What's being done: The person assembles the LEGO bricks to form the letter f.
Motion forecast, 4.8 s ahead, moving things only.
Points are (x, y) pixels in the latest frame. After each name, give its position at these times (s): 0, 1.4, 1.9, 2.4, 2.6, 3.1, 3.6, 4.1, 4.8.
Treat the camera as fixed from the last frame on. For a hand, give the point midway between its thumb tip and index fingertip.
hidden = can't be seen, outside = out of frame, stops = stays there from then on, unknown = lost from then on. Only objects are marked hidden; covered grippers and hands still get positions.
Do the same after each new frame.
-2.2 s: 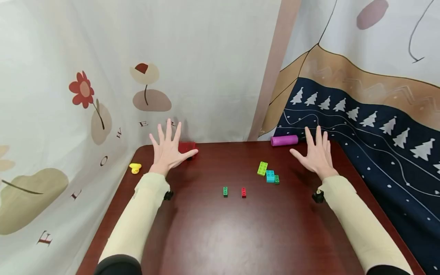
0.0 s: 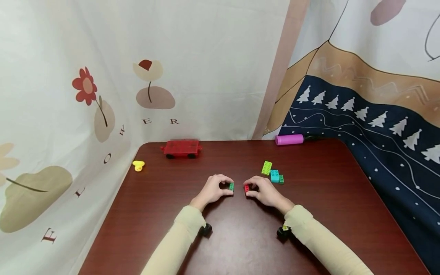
red LEGO brick: (247, 188) (233, 181) stops
small dark green LEGO brick: (281, 179) (281, 179) (281, 179) (281, 179) (281, 179) (281, 179) (291, 175) stops
turquoise LEGO brick: (275, 176) (275, 176) (275, 176) (275, 176) (275, 176) (275, 176) (281, 172) (288, 169) (287, 166)
right hand: (239, 189) (225, 182) (225, 182) (225, 182) (225, 182) (243, 174) (259, 166) (260, 165) (255, 161)

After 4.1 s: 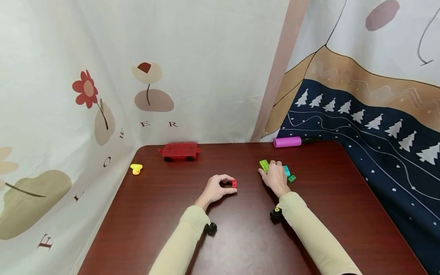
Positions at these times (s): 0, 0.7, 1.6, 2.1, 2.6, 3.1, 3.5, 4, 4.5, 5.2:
lime green LEGO plate: (265, 165) (261, 165) (241, 176) (236, 181) stops
right hand: (259, 167) (254, 164) (232, 176) (227, 182) (227, 183) (226, 183) (226, 183) (226, 183) (225, 181) (254, 169)

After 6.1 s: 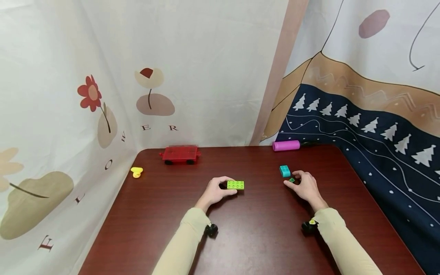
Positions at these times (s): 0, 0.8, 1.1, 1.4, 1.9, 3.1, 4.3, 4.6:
small dark green LEGO brick: (291, 180) (291, 180) (291, 177) (286, 175) (264, 175) (235, 182) stops
right hand: (284, 178) (283, 181) (283, 177) (278, 174) (254, 175) (225, 183) stops

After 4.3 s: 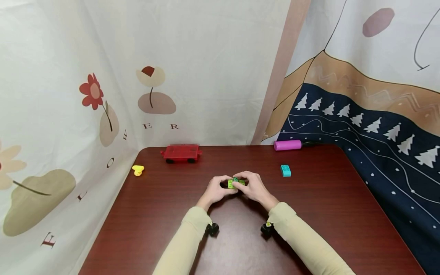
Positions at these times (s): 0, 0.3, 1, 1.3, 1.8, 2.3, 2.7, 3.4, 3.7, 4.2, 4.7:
turquoise LEGO brick: (285, 170) (285, 170) (285, 170) (285, 170) (285, 170) (285, 170) (285, 170) (285, 169) (280, 168) (269, 167) (253, 170)
right hand: (227, 181) (227, 181) (225, 181) (225, 182) (226, 181) (257, 165) (278, 163) (278, 166) (273, 166) (260, 167) (243, 170)

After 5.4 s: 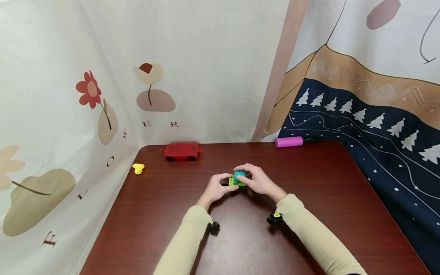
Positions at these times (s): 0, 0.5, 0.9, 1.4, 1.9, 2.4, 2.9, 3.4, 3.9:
small dark green LEGO brick: (235, 181) hidden hidden hidden hidden hidden (238, 172) stops
turquoise LEGO brick: (240, 175) (239, 175) (239, 176) (239, 177) (239, 176) (240, 172) stops
right hand: (230, 174) (228, 176) (227, 176) (226, 177) (227, 176) (228, 171) (234, 163) (235, 166) (235, 171)

